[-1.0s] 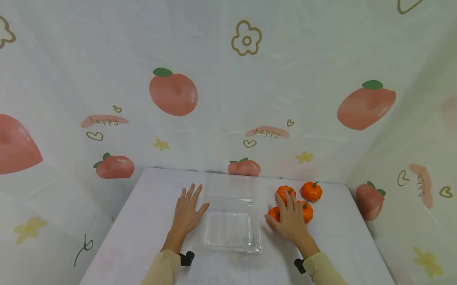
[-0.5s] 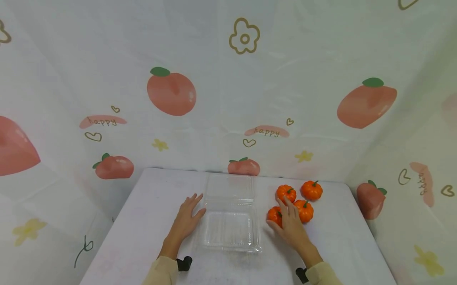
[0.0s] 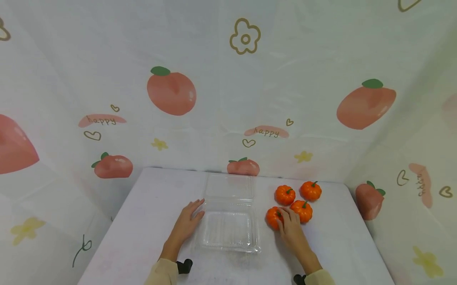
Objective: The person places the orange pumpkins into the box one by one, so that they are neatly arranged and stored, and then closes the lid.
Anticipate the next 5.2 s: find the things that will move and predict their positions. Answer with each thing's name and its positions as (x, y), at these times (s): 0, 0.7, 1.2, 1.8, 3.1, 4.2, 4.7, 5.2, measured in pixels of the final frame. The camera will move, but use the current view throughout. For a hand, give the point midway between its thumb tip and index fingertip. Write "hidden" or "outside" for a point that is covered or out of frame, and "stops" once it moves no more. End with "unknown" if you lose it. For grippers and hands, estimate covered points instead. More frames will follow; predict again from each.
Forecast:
small orange pumpkin: (274, 218) (274, 219) (275, 217) (276, 203) (248, 192) (229, 200) (224, 207) (219, 212)
right hand: (277, 216) (276, 219) (277, 216) (277, 200) (247, 189) (228, 200) (221, 208) (216, 214)

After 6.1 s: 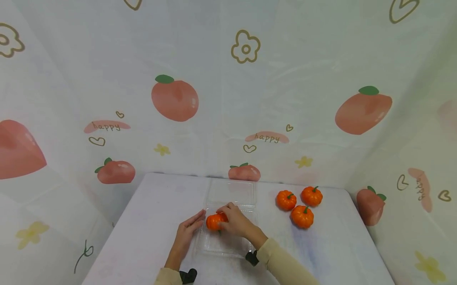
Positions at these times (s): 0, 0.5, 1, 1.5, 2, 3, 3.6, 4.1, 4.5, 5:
right hand: (215, 221) (215, 223) (214, 219) (219, 212) (230, 211) (254, 212) (268, 213) (282, 212) (296, 210) (306, 211)

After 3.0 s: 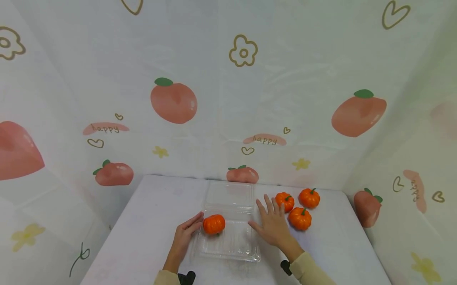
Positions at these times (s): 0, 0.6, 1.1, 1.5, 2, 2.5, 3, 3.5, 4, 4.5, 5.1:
small orange pumpkin: (300, 219) (300, 219) (300, 219) (300, 219) (300, 219) (298, 219) (298, 218) (299, 210) (295, 204) (285, 201) (273, 200)
right hand: (252, 213) (266, 215) (280, 213) (294, 211) (304, 212) (304, 217) (301, 217) (303, 209) (295, 202) (285, 200) (273, 199)

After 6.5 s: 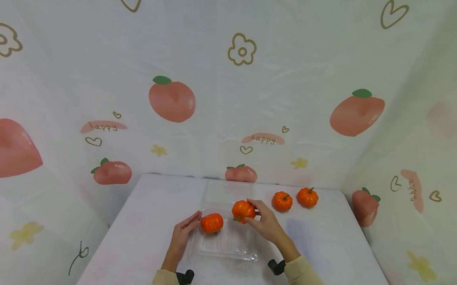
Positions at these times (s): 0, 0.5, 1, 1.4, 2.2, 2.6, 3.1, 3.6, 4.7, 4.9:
small orange pumpkin: (243, 211) (241, 220) (240, 222) (239, 221) (238, 224) (239, 228) stops
right hand: (244, 212) (240, 221) (239, 224) (238, 225) (238, 227) (240, 224) (245, 214) (254, 209) (274, 206) (275, 205)

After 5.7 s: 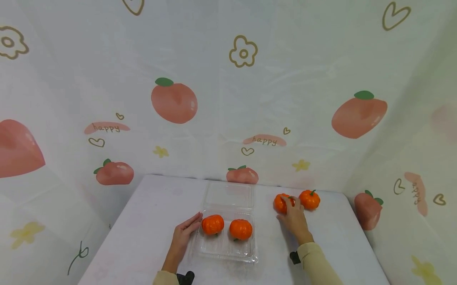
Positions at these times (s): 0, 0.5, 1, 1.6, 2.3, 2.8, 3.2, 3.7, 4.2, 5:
small orange pumpkin: (283, 203) (284, 203) (284, 202) (281, 204) (275, 197) (268, 195) (259, 196) (249, 202) (236, 210) (223, 227)
right hand: (279, 208) (281, 207) (280, 203) (279, 206) (272, 197) (266, 197) (259, 198) (249, 204) (236, 212) (221, 229)

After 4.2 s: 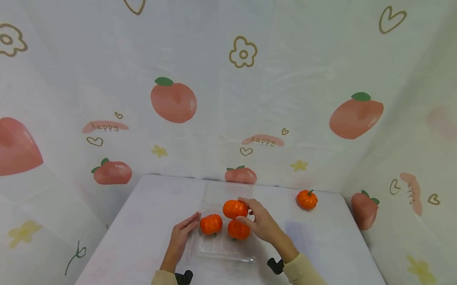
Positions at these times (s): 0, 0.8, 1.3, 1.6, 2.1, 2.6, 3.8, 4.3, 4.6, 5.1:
small orange pumpkin: (235, 210) (222, 226) (213, 234) (210, 238) (209, 242) stops
right hand: (235, 212) (219, 228) (212, 236) (209, 240) (209, 245) (207, 245) (215, 230) (225, 219) (231, 215) (246, 206)

